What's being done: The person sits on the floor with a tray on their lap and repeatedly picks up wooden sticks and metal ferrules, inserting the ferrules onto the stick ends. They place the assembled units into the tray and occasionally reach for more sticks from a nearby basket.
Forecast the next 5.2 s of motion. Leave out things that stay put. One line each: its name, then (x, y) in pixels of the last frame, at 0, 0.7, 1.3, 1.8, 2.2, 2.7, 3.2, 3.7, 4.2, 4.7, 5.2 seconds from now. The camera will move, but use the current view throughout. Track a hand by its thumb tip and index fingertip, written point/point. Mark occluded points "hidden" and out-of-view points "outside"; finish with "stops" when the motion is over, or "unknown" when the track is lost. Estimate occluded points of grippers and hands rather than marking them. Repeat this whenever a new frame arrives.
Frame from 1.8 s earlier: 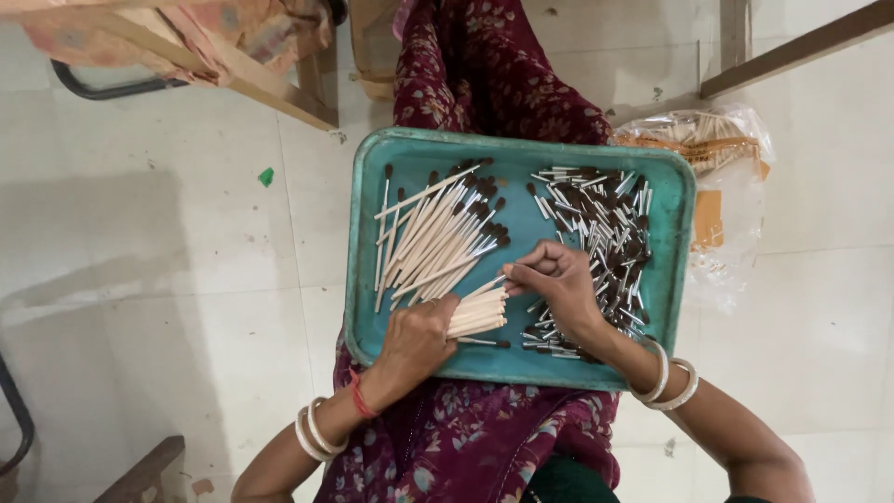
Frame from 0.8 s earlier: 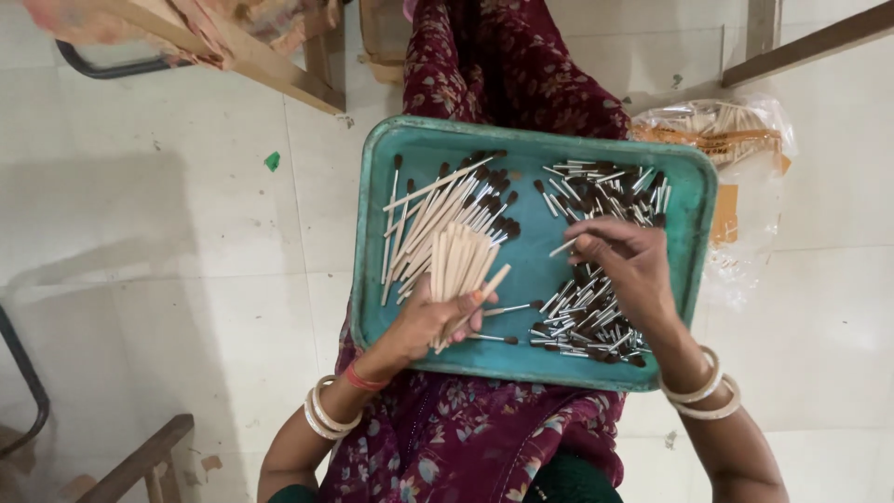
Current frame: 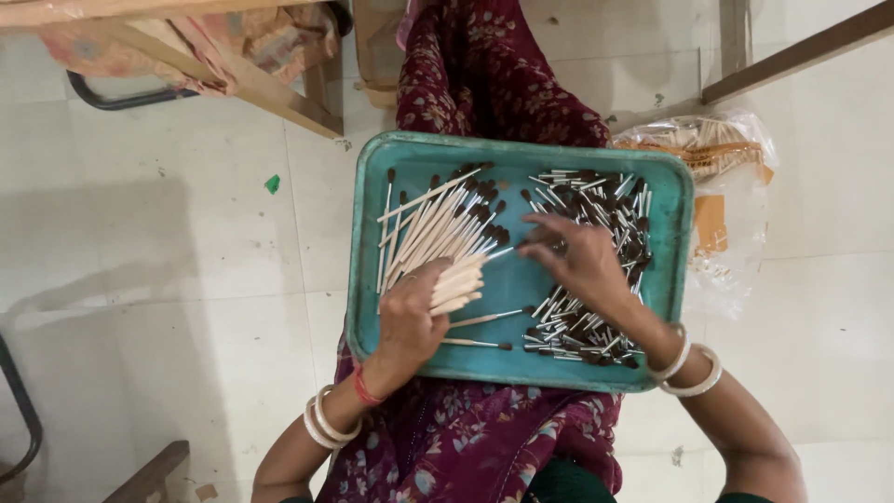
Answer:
bundle of wooden sticks: (450, 288) (447, 276) (465, 285) (460, 276) (469, 282) (471, 289) (439, 275) (459, 274) (462, 275) (466, 279) (475, 287)
metal ferrule with dark bristles: hidden hidden hidden hidden (546, 228) (534, 243) (511, 245) (520, 258) hidden hidden hidden
left hand: (439, 301)/(451, 263) (459, 300)/(471, 289) (478, 310)/(488, 305) (471, 294)/(484, 298) (483, 301)/(495, 307) (470, 301)/(482, 287) (424, 291)/(426, 256) (480, 288)/(491, 304) (480, 292)/(488, 314) (482, 297)/(485, 300) (481, 303)/(486, 284)
right hand: (529, 246)/(527, 220) (563, 244)/(562, 234) (549, 235)/(553, 224) (536, 218)/(542, 207) (550, 232)/(546, 219) (535, 246)/(537, 249) (554, 265)/(558, 253) (551, 268)/(558, 254) (565, 257)/(557, 247) (560, 261)/(543, 254) (546, 266)/(532, 261)

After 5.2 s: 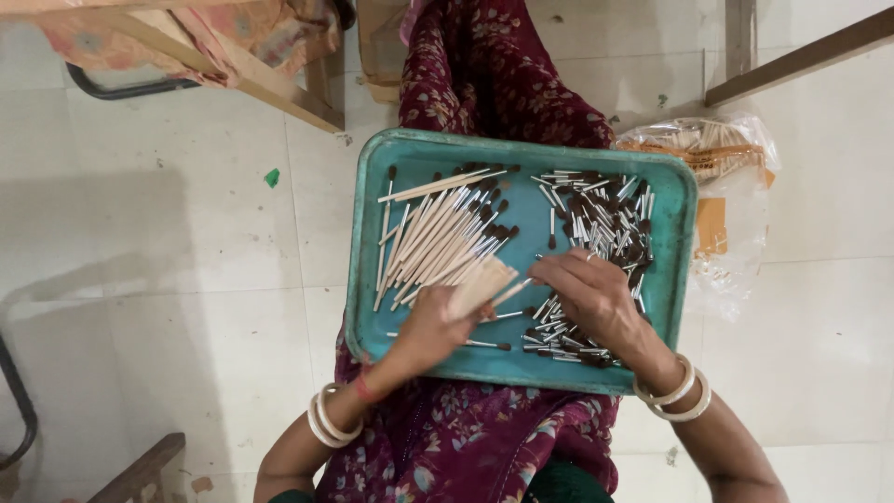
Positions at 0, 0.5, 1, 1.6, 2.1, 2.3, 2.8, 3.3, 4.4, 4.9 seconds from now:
bundle of wooden sticks: (476, 291) (438, 265) (464, 283) (482, 307) (444, 278) (461, 282) (470, 286) (447, 281) (464, 284) (468, 287)
metal ferrule with dark bristles: hidden hidden (537, 273) (519, 268) hidden hidden hidden hidden hidden hidden
metal ferrule with dark bristles: hidden hidden hidden hidden hidden (553, 243) (524, 267) hidden hidden hidden
metal ferrule with dark bristles: hidden hidden hidden hidden hidden hidden hidden hidden (537, 255) (506, 251)
left hand: (481, 307)/(487, 288) (444, 284)/(444, 258) (483, 302)/(490, 316) (458, 318)/(469, 290) (458, 297)/(475, 284) (473, 303)/(488, 300) (482, 305)/(493, 309) (455, 298)/(467, 283) (477, 306)/(488, 314) (437, 301)/(445, 276)
right hand: (547, 271)/(534, 265) (550, 268)/(561, 263) (556, 261)/(544, 255) (532, 264)/(522, 252) (566, 238)/(560, 225) (553, 250)/(549, 231) (537, 256)/(534, 246) (546, 228)/(548, 214) (549, 244)/(539, 240) (518, 253)/(514, 235)

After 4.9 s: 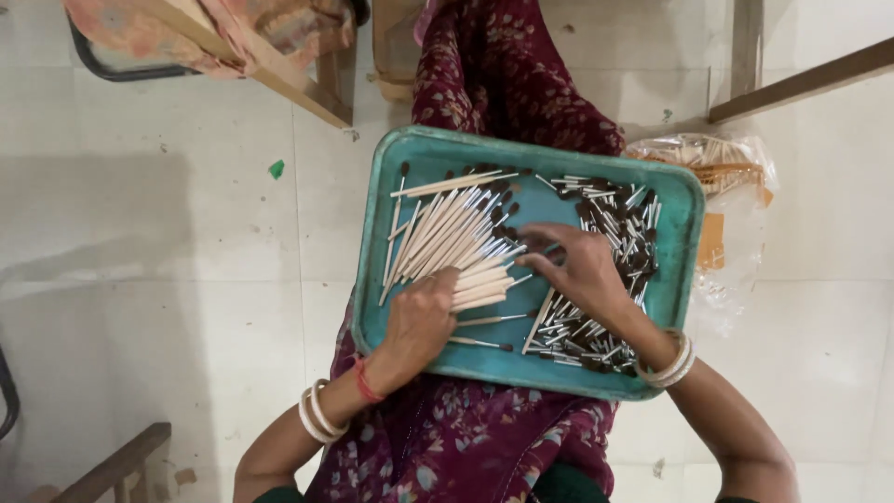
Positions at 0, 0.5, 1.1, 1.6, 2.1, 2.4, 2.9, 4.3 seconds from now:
bundle of wooden sticks: (475, 288) (445, 269) (467, 281) (479, 294) (417, 243) (421, 247) (478, 307) (481, 291)
single wooden stick: (538, 320) (538, 320) (538, 320) (538, 320) (538, 320) (485, 296) hidden hidden
metal ferrule with dark bristles: hidden (528, 239) (543, 257) (524, 267) hidden hidden hidden hidden
metal ferrule with dark bristles: hidden hidden hidden hidden hidden hidden (603, 234) (528, 261)
left hand: (443, 301)/(452, 276) (461, 279)/(470, 300) (480, 297)/(486, 326) (478, 305)/(482, 304) (408, 262)/(408, 232) (430, 263)/(446, 271) (485, 327)/(495, 327) (451, 308)/(469, 284)
right hand: (526, 256)/(522, 238) (538, 248)/(528, 233) (553, 252)/(546, 241) (540, 255)/(535, 251) (572, 287)/(551, 277) (533, 277)/(525, 262) (593, 236)/(601, 235) (543, 256)/(537, 246)

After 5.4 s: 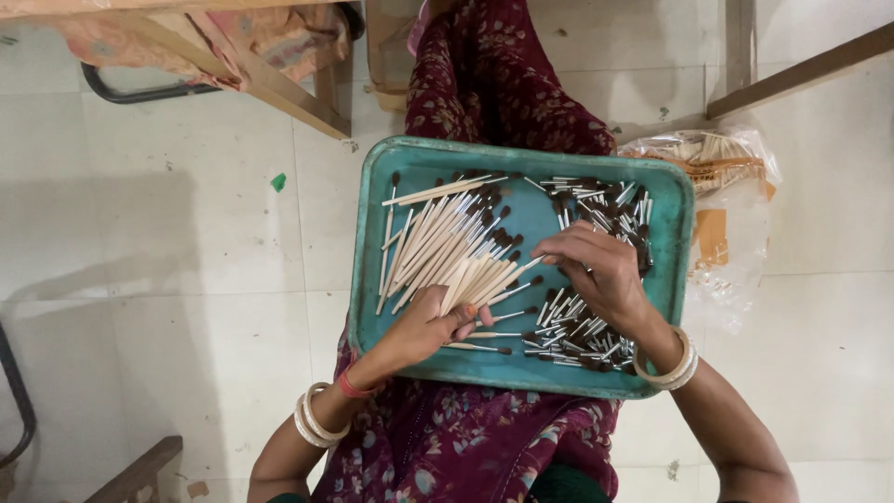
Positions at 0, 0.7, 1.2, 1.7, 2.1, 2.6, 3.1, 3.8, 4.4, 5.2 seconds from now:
bundle of wooden sticks: (472, 286) (469, 299) (461, 246) (486, 274) (492, 276) (492, 282) (457, 260) (486, 285) (429, 254) (496, 286)
metal ferrule with dark bristles: (536, 261) (507, 273) hidden hidden hidden hidden hidden hidden hidden hidden
metal ferrule with dark bristles: hidden hidden hidden hidden (565, 253) (540, 263) hidden hidden hidden hidden
left hand: (480, 302)/(484, 323) (438, 309)/(448, 289) (462, 269)/(474, 269) (486, 293)/(499, 294) (476, 296)/(493, 287) (468, 305)/(490, 285) (429, 274)/(438, 254) (490, 299)/(490, 316) (417, 273)/(418, 249) (490, 298)/(501, 312)
right hand: (554, 255)/(539, 247) (518, 269)/(511, 260) (627, 231)/(624, 223) (612, 244)/(606, 238) (577, 258)/(568, 243) (559, 261)/(548, 250) (574, 251)/(566, 240) (558, 254)/(556, 247) (597, 227)/(601, 214) (577, 253)/(573, 242)

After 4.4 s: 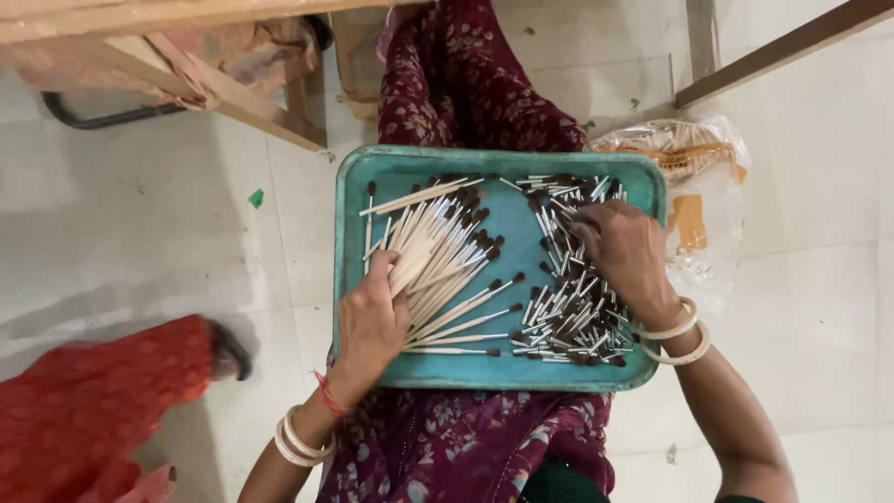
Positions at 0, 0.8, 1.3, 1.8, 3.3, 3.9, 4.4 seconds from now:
bundle of wooden sticks: (408, 265) (477, 293) (477, 295) (418, 260) (480, 293) (456, 276) (439, 262)
metal ferrule with dark bristles: hidden (540, 261) (518, 273) hidden hidden hidden hidden
metal ferrule with dark bristles: hidden hidden hidden hidden (532, 266) (499, 265) hidden
left hand: (397, 285)/(397, 261) (471, 305)/(485, 318) (458, 311)/(468, 302) (418, 276)/(415, 261) (471, 306)/(487, 317) (426, 293)/(433, 281) (429, 281)/(445, 275)
right hand: (574, 226)/(577, 213) (553, 255)/(548, 245) (523, 266)/(522, 257) (568, 248)/(572, 238) (545, 256)/(549, 254) (519, 257)/(517, 250) (567, 210)/(555, 202)

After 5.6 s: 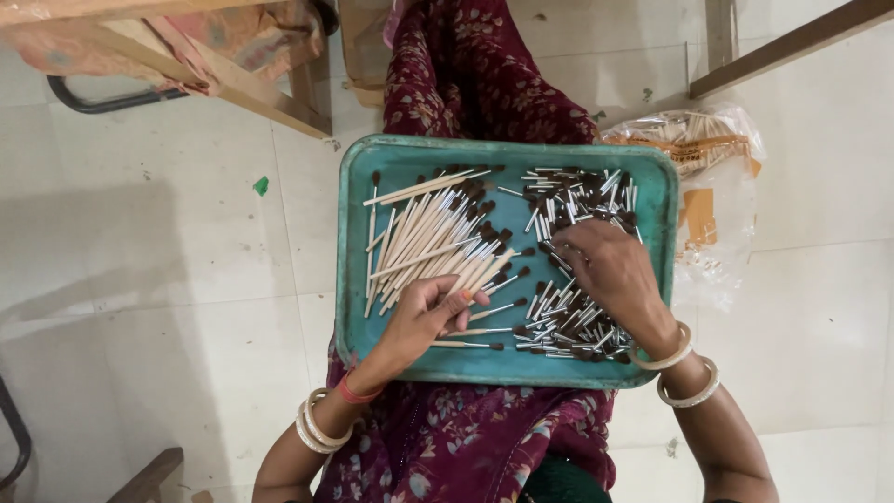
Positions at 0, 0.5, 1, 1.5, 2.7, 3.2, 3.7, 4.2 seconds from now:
bundle of wooden sticks: (475, 277) (475, 280) (475, 282) (484, 291) (445, 268) (470, 289) (431, 261) (468, 276)
metal ferrule with dark bristles: hidden hidden hidden hidden (518, 201) (521, 258) hidden hidden
left hand: (470, 294)/(484, 301) (467, 293)/(483, 302) (468, 296)/(484, 308) (475, 302)/(491, 317) (431, 279)/(438, 271) (464, 296)/(487, 307) (420, 273)/(424, 261) (463, 288)/(477, 299)
right hand: (561, 249)/(556, 243) (534, 254)/(531, 247) (532, 256)/(530, 245) (560, 241)/(551, 234) (525, 210)/(528, 203) (535, 250)/(526, 242) (525, 231)/(526, 195) (556, 262)/(560, 254)

